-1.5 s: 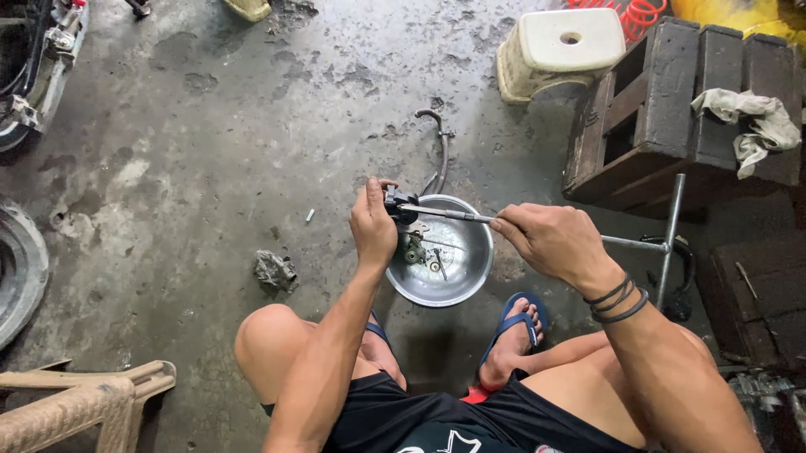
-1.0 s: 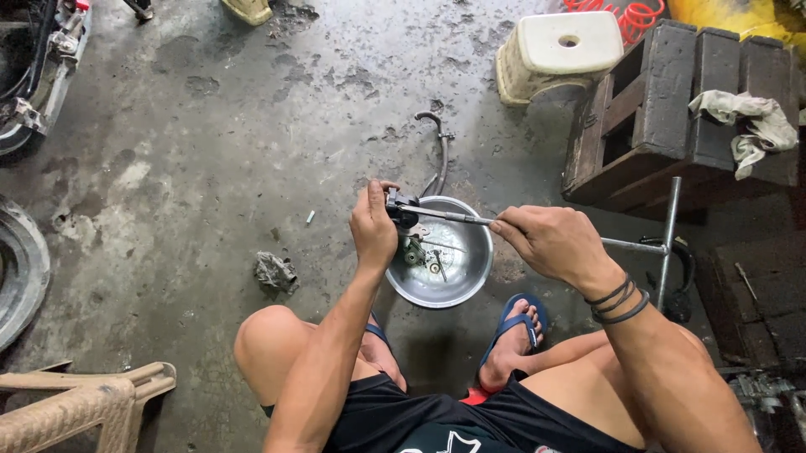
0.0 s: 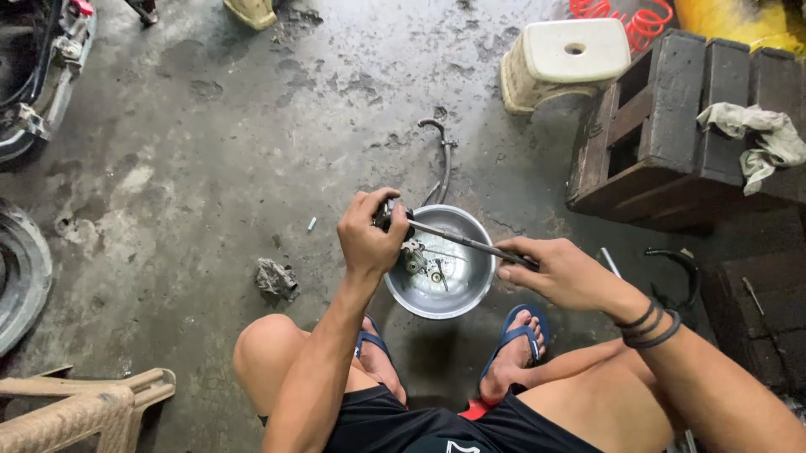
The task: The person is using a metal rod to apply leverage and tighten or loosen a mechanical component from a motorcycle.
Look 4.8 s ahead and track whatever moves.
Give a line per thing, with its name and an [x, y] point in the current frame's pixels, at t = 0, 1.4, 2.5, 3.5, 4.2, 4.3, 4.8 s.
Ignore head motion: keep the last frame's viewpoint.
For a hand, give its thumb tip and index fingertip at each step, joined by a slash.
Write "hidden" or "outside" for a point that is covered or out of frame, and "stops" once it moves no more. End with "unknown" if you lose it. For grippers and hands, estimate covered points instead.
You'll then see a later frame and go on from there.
long metal T-handle wrench: [516, 259] [511, 263] [511, 270] [491, 278] [490, 288] [490, 292] [488, 305]
small black motorcycle part with metal bracket: [392, 220] [370, 211] [356, 216] [349, 218] [352, 226] stops
left hand: [402, 206]/[398, 194] [350, 199]/[367, 190] [330, 184]/[346, 184] [325, 191]/[344, 198] [330, 193]/[354, 209] [331, 195]/[355, 208] [337, 191]/[360, 205]
right hand: [500, 272]/[489, 252] [613, 275]/[639, 300] [646, 315]/[637, 308] [591, 318]/[594, 347] [590, 348]/[589, 338] [586, 357]/[581, 339] [568, 383]/[535, 364]

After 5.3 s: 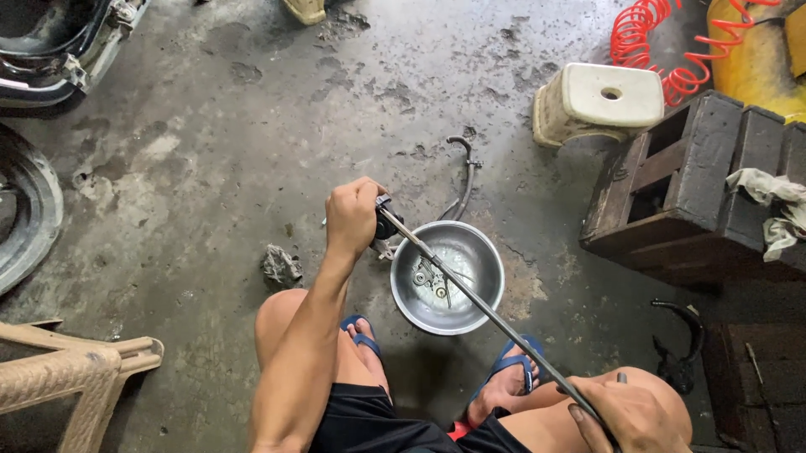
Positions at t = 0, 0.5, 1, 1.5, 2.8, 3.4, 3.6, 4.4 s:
long metal T-handle wrench: [497, 321] [499, 315] [512, 303] [505, 290] [540, 249] [529, 273] [537, 270] [552, 258]
small black motorcycle part with metal bracket: [383, 219] [387, 218] [387, 220] [383, 219] [416, 215] [432, 224] [426, 222] [435, 217]
left hand: [371, 189]/[388, 199] [372, 187]/[380, 207] [373, 195]/[389, 206] [364, 177]/[371, 211] [394, 180]/[405, 195] [416, 196]/[436, 201] [406, 188]/[424, 194] [405, 188]/[429, 196]
right hand: [573, 401]/[559, 378] [583, 398]/[575, 368] [606, 386]/[590, 348] [629, 369]/[564, 309] [532, 252]/[543, 246] [512, 264]/[522, 295] [513, 264]/[526, 277] [514, 255]/[529, 250]

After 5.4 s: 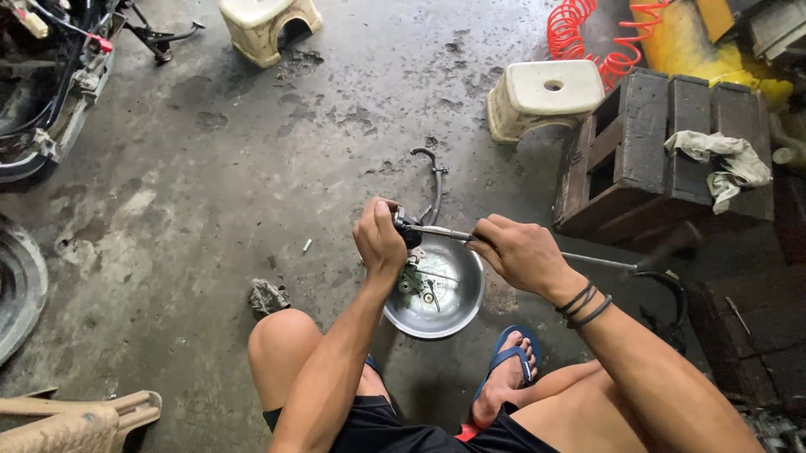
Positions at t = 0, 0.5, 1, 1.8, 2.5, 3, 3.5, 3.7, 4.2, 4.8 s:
long metal T-handle wrench: [523, 247] [516, 252] [497, 252] [563, 220] [582, 275] [621, 223] [524, 231] [481, 253] [492, 263] [492, 275]
small black motorcycle part with metal bracket: [407, 229] [402, 234] [408, 242] [356, 232] [349, 241] [359, 241] [353, 221] [348, 217] [366, 220] [362, 230]
left hand: [380, 202]/[399, 212] [375, 207]/[394, 215] [383, 211]/[398, 223] [313, 200]/[346, 204] [301, 208]/[339, 213] [317, 202]/[353, 210] [312, 188]/[346, 197] [298, 186]/[338, 191] [327, 183]/[363, 197] [322, 197]/[358, 209]
right hand: [470, 243]/[482, 242] [457, 245]/[465, 244] [454, 246]/[456, 251] [549, 190]/[536, 185] [575, 281]/[567, 273] [589, 209]/[564, 219] [504, 233]/[502, 217] [488, 259]/[477, 245] [512, 270]/[502, 261] [513, 282]/[502, 272]

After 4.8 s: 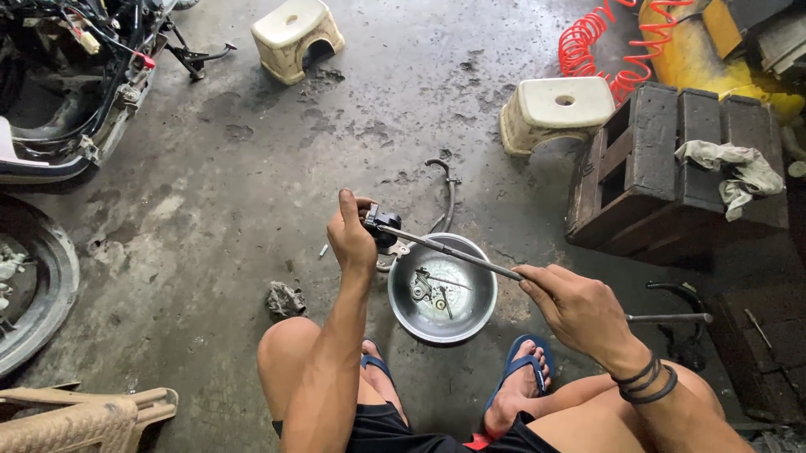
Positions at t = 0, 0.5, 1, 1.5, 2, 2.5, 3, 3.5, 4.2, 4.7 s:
long metal T-handle wrench: [506, 272] [501, 269] [494, 262] [488, 265] [489, 262] [482, 269] [482, 272] [486, 270] [483, 265] [476, 241]
small black motorcycle part with metal bracket: [382, 226] [377, 238] [356, 247] [341, 251] [349, 241] [354, 241] [357, 241] [361, 246] [369, 249] [361, 245]
left hand: [346, 193]/[378, 207] [347, 201]/[370, 218] [319, 213]/[347, 226] [305, 220]/[332, 231] [312, 208]/[342, 219] [314, 211]/[343, 219] [320, 211]/[346, 220] [330, 213]/[352, 224] [337, 216]/[357, 230] [325, 215]/[347, 228]
right hand: [527, 279]/[516, 270] [518, 278]/[511, 267] [506, 271]/[507, 259] [508, 281]/[501, 266] [513, 274]/[507, 261] [509, 280]/[503, 267] [508, 280]/[500, 270] [513, 280]/[508, 270] [491, 266]/[504, 276] [484, 247]/[493, 244]

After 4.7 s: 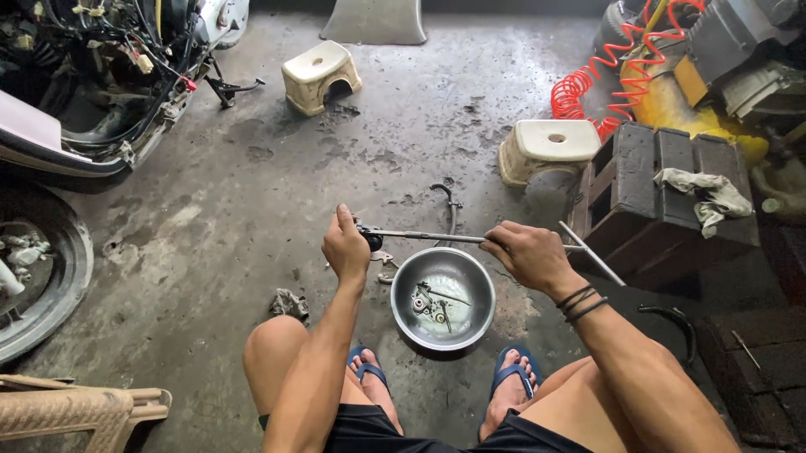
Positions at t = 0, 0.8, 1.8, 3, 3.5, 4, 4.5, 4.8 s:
long metal T-handle wrench: [476, 239] [485, 259] [483, 294] [503, 252] [500, 264] [500, 263] [492, 270] [497, 255]
small black motorcycle part with metal bracket: [371, 239] [378, 242] [384, 246] [381, 241] [385, 240] stops
left hand: [342, 208]/[359, 225] [357, 214]/[372, 222] [362, 224]/[381, 224] [346, 210]/[377, 221] [360, 209]/[381, 220] [361, 209]/[379, 220] [375, 216]/[388, 226] [363, 212]/[380, 223]
right hand: [483, 244]/[491, 243] [478, 259]/[484, 269] [473, 289]/[474, 307] [479, 249]/[479, 249] [476, 261]/[479, 263] [475, 261]/[478, 264] [473, 259]/[478, 273] [469, 257]/[479, 256]

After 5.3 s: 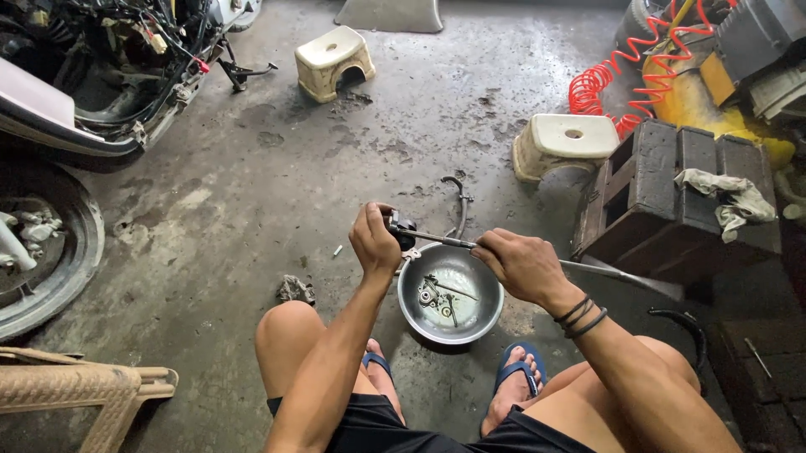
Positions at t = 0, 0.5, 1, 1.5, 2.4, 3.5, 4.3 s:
long metal T-handle wrench: [509, 253] [510, 251] [521, 254] [532, 253] [553, 259] [542, 271] [561, 258]
small black motorcycle part with metal bracket: [402, 233] [405, 232] [410, 232] [413, 234] [423, 236] [444, 242] [448, 248]
left hand: [370, 206]/[393, 213] [374, 207]/[397, 213] [377, 208]/[400, 215] [382, 208]/[404, 217] [399, 198]/[415, 218] [441, 252]/[448, 225] [449, 254]/[446, 229]
right hand: [476, 250]/[485, 252] [475, 245]/[477, 250] [469, 253]/[474, 248] [471, 249]/[478, 248] [479, 242]/[481, 242] [485, 246]/[503, 276] [487, 250]/[500, 259]

